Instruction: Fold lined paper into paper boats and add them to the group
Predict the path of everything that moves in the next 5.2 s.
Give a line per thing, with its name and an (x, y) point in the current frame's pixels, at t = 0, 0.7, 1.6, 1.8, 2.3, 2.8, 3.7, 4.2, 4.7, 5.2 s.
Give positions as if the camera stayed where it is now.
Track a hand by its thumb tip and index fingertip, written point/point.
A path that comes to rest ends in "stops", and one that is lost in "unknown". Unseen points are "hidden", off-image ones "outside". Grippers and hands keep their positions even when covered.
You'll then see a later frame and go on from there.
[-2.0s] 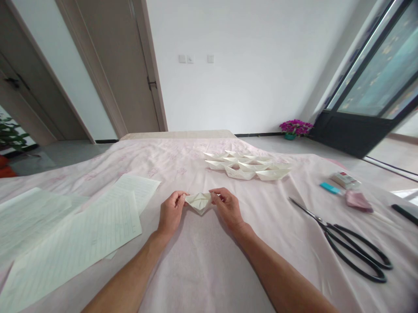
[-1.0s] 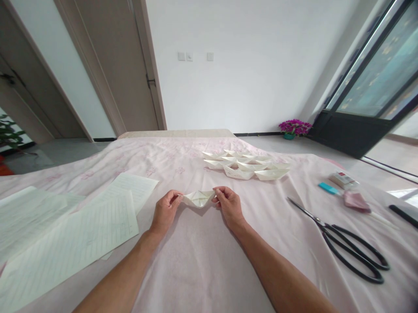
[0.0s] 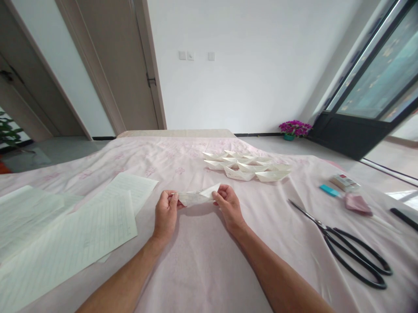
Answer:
lined paper boat: (197, 197) (197, 197) (194, 198) (195, 199) (195, 201) (195, 201) (195, 205) (197, 211) (201, 204) (199, 206)
left hand: (178, 193)/(177, 195) (179, 192)/(176, 195) (189, 202)/(189, 195) (189, 203)/(190, 195) (190, 204)/(192, 198) (189, 202)/(191, 200) (195, 206)/(198, 201) (197, 204)/(202, 212) (197, 211)/(199, 210) (196, 207)/(199, 206)
right hand: (214, 192)/(216, 189) (212, 192)/(215, 197) (210, 199)/(212, 195) (211, 199)/(212, 196) (213, 199)/(216, 200) (213, 198)/(216, 195) (202, 203)/(203, 205) (212, 201)/(205, 205) (208, 200)/(204, 192) (204, 204)/(203, 205)

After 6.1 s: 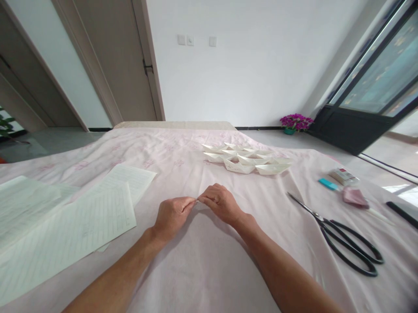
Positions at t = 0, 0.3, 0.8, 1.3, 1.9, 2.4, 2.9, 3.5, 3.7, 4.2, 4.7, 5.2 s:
lined paper boat: (197, 201) (197, 209) (199, 207) (186, 185) (191, 192) (194, 195) (192, 198) (194, 199) (195, 198) (196, 199) (194, 189) (195, 189)
left hand: (194, 203)/(196, 204) (198, 201)/(192, 212) (196, 201)/(189, 212) (183, 186)/(185, 190) (191, 190)/(189, 190) (195, 192)/(192, 194) (187, 187)/(189, 194) (173, 179)/(173, 180) (182, 186)/(186, 185) (193, 194)/(193, 199) (192, 191)/(195, 192) (184, 189)/(194, 190)
right hand: (201, 198)/(200, 203) (200, 200)/(202, 204) (204, 196)/(208, 202) (219, 180)/(217, 188) (200, 196)/(200, 200) (200, 193)/(203, 202) (197, 197)/(202, 204) (203, 200)/(208, 208) (203, 199)/(207, 206) (206, 193)/(218, 204) (201, 194)/(196, 201) (214, 187)/(214, 203)

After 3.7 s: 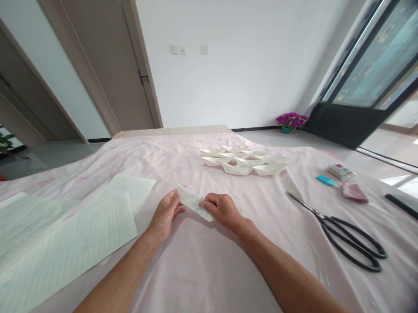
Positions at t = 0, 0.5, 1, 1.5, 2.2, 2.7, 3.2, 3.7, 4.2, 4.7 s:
lined paper boat: (194, 203) (195, 205) (192, 195) (193, 195) (195, 195) (189, 192) (205, 196) (206, 200) (205, 201) (202, 201)
left hand: (180, 193)/(185, 192) (192, 200)/(192, 205) (190, 198)/(193, 198) (182, 196)/(192, 196) (180, 195)/(179, 205) (170, 194)/(177, 203) (191, 203)/(193, 196) (200, 210)/(201, 199) (198, 207)/(202, 199) (195, 205)/(199, 195)
right hand: (202, 204)/(207, 211) (204, 198)/(217, 208) (199, 200)/(195, 207) (211, 191)/(213, 207) (217, 187)/(220, 201) (230, 181)/(225, 186) (222, 182)/(219, 178) (215, 187)/(217, 179) (207, 198)/(220, 175) (205, 203)/(213, 177)

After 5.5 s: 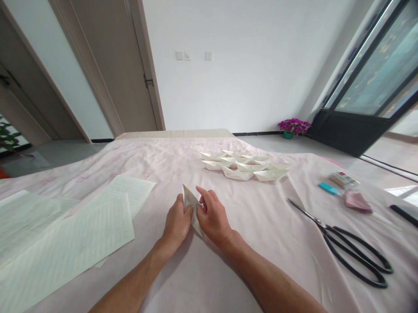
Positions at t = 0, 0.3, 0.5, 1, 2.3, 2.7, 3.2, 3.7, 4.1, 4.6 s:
left hand: (190, 206)/(190, 201) (191, 198)/(192, 198) (192, 198)/(193, 197) (193, 206)/(194, 204) (192, 201)/(195, 194) (190, 196)/(195, 193) (182, 192)/(191, 198) (187, 195)/(193, 197) (188, 196)/(193, 198) (184, 195)/(187, 198)
right hand: (203, 207)/(196, 188) (198, 217)/(190, 196) (200, 217)/(191, 196) (201, 210)/(194, 197) (202, 198)/(197, 195) (199, 199)/(195, 194) (202, 199)/(199, 196) (202, 199)/(197, 198) (200, 200)/(195, 198) (198, 201)/(192, 198)

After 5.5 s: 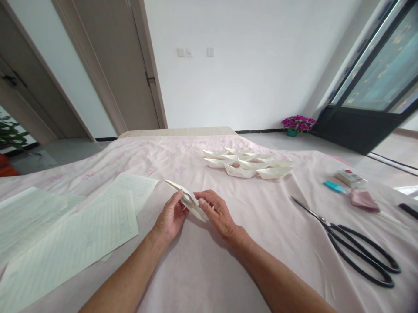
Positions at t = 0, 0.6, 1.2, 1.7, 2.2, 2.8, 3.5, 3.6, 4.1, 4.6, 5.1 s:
lined paper boat: (189, 202) (193, 202) (195, 203) (195, 204) (194, 208) (198, 208) (195, 203) (195, 202) (197, 199) (200, 200) (201, 200)
left hand: (184, 192)/(184, 192) (189, 194)/(190, 196) (190, 194)/(194, 195) (191, 195)/(195, 196) (193, 196)/(195, 192) (197, 197)/(199, 195) (191, 195)/(193, 194) (188, 195)/(191, 193) (188, 192)/(187, 191) (186, 194)/(186, 195) (182, 194)/(182, 193)
right hand: (200, 201)/(193, 197) (203, 200)/(197, 197) (207, 197)/(205, 204) (201, 197)/(199, 205) (198, 196)/(194, 195) (198, 197)/(196, 196) (204, 191)/(198, 194) (207, 189)/(200, 194) (207, 202)/(201, 198) (213, 187)/(209, 189) (221, 189)/(216, 188)

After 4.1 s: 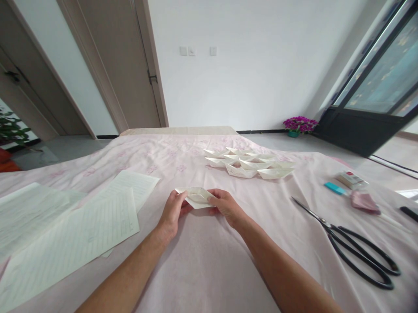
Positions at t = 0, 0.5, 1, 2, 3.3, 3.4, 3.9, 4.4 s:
lined paper boat: (198, 197) (201, 199) (202, 198) (204, 199) (209, 188) (216, 178) (214, 169) (214, 168)
left hand: (189, 190)/(188, 190) (187, 193)/(187, 193) (183, 192)/(184, 191) (180, 199)/(181, 191) (179, 195)/(179, 188) (180, 195)/(181, 190) (180, 196)/(183, 192) (182, 196)/(185, 194)
right hand: (208, 200)/(202, 197) (214, 186)/(210, 188) (222, 188)/(217, 187) (231, 191)/(226, 187) (231, 189)/(226, 190) (234, 182)/(229, 182) (230, 171)/(225, 172) (231, 173)/(227, 170)

